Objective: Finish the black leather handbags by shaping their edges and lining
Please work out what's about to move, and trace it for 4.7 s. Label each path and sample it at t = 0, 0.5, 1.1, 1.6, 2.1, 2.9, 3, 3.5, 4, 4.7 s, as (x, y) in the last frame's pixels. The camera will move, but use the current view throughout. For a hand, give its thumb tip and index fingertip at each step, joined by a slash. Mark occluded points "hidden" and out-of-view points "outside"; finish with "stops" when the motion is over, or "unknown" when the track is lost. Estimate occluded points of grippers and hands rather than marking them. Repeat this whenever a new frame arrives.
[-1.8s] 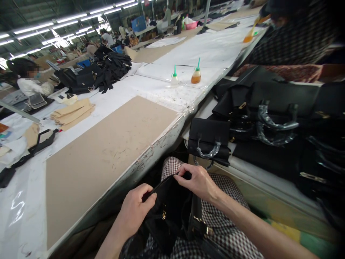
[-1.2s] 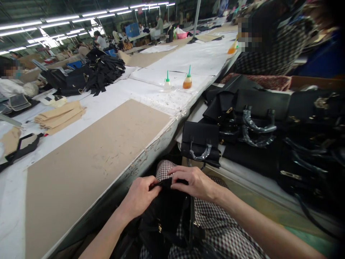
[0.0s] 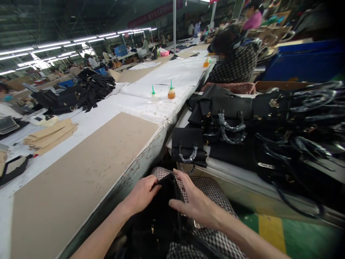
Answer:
black leather handbag with gold clasp: (159, 216) (189, 220) (194, 221) (197, 221) (198, 230) (197, 230) (199, 231) (203, 236) (199, 227) (203, 234)
left hand: (161, 184)/(160, 189) (161, 195)/(175, 193) (182, 199)/(189, 196) (185, 194)/(187, 197) (191, 197)/(189, 203) (188, 200)/(186, 201) (189, 200)/(187, 201) (192, 202)/(192, 196) (182, 195)/(180, 197) (191, 226)/(181, 196)
right hand: (172, 204)/(173, 172) (219, 219)/(206, 183) (215, 207)/(203, 195) (214, 202)/(207, 199) (198, 207)/(198, 203) (217, 207)/(208, 211) (230, 212)/(211, 205) (203, 206)/(192, 192) (199, 196)/(193, 194) (186, 185)/(185, 189)

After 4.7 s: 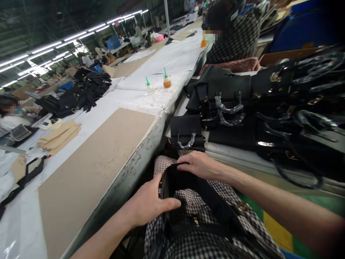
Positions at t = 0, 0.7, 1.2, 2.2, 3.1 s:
black leather handbag with gold clasp: (191, 205) (167, 211) (168, 213) (172, 212) (178, 180)
left hand: (178, 198)/(173, 176) (145, 219)/(147, 209) (147, 213)/(149, 222) (148, 211)/(148, 198) (149, 182)/(151, 171)
right hand: (178, 167)/(178, 171) (158, 192)/(150, 185) (156, 196)/(155, 192) (160, 201)/(151, 199) (200, 161)/(200, 158)

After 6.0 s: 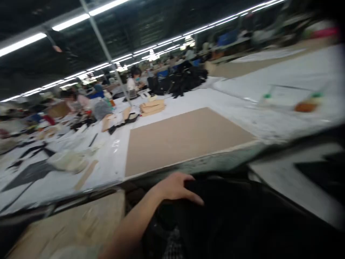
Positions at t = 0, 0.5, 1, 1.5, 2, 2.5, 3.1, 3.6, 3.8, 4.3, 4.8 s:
black leather handbag with exposed lining: (216, 219) (286, 249) (268, 237) (268, 238) (267, 240) (259, 238) (259, 236) (266, 238) (262, 238) (257, 237) (262, 242)
left hand: (209, 209)/(203, 194) (261, 230)/(243, 214) (251, 222)/(239, 208) (230, 204)/(226, 200) (230, 205)/(225, 197) (222, 205)/(228, 207) (229, 200)/(228, 202) (235, 200)/(229, 205) (231, 197)/(223, 198) (232, 200)/(229, 200) (233, 194)/(228, 200)

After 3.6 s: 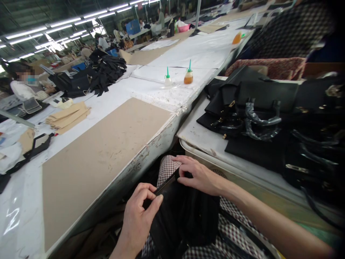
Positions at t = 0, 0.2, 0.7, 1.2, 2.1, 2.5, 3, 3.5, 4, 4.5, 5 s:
black leather handbag with exposed lining: (184, 214) (184, 215) (181, 216) (183, 221) (186, 228) (187, 227) (184, 229) (190, 228) (191, 225) (221, 240) (210, 225)
left hand: (159, 196)/(155, 206) (156, 193)/(151, 200) (159, 195)/(158, 195) (156, 190)/(156, 198) (145, 211)/(151, 203) (141, 218)/(145, 211) (140, 212)/(137, 222) (180, 193)/(177, 201) (194, 196)/(189, 180) (189, 202)/(207, 197) (201, 209)/(209, 198)
right hand: (180, 179)/(185, 181) (177, 176)/(181, 177) (178, 177)/(183, 180) (178, 183)/(177, 186) (180, 189)/(181, 194) (180, 190)/(180, 193) (181, 191)/(182, 194) (184, 189)/(183, 191) (223, 225)/(228, 190) outside/(279, 246) (241, 216)/(222, 199)

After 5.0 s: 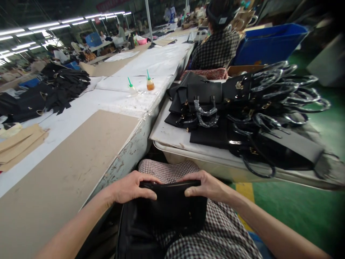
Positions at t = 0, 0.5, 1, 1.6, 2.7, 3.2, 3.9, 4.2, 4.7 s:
black leather handbag with exposed lining: (167, 210) (170, 212) (169, 219) (162, 218) (158, 217) (160, 220) (166, 217) (165, 216) (161, 214)
left hand: (157, 199)/(165, 187) (160, 190)/(164, 189) (164, 189)/(163, 196) (162, 197)/(162, 189) (147, 202)/(148, 185) (146, 192)/(146, 193) (151, 186)/(148, 193) (158, 188)/(151, 192) (150, 199)/(154, 191)
right hand: (188, 193)/(179, 185) (186, 188)/(186, 194) (180, 202)/(178, 198) (182, 196)/(169, 182) (168, 185)/(165, 185) (155, 190)/(155, 188) (160, 187)/(165, 192) (164, 187)/(168, 193) (159, 186)/(156, 190)

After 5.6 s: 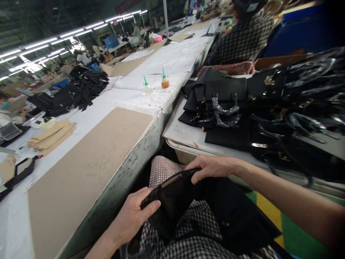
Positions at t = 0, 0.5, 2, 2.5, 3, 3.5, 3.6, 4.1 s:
black leather handbag with exposed lining: (194, 205) (180, 209) (190, 205) (196, 200) (196, 201) (199, 202) (197, 201) (193, 200)
left hand: (159, 201)/(160, 206) (144, 212)/(146, 215) (150, 190)/(159, 183) (171, 191)/(165, 194) (172, 191)/(159, 195) (171, 186)/(170, 179) (174, 187)/(173, 177) (171, 189)/(171, 180)
right hand: (194, 184)/(186, 183) (179, 188)/(177, 194) (176, 184)/(170, 187) (195, 180)/(187, 179) (207, 183)/(200, 185) (214, 186)/(206, 186) (212, 187)/(195, 176) (185, 178)/(181, 173)

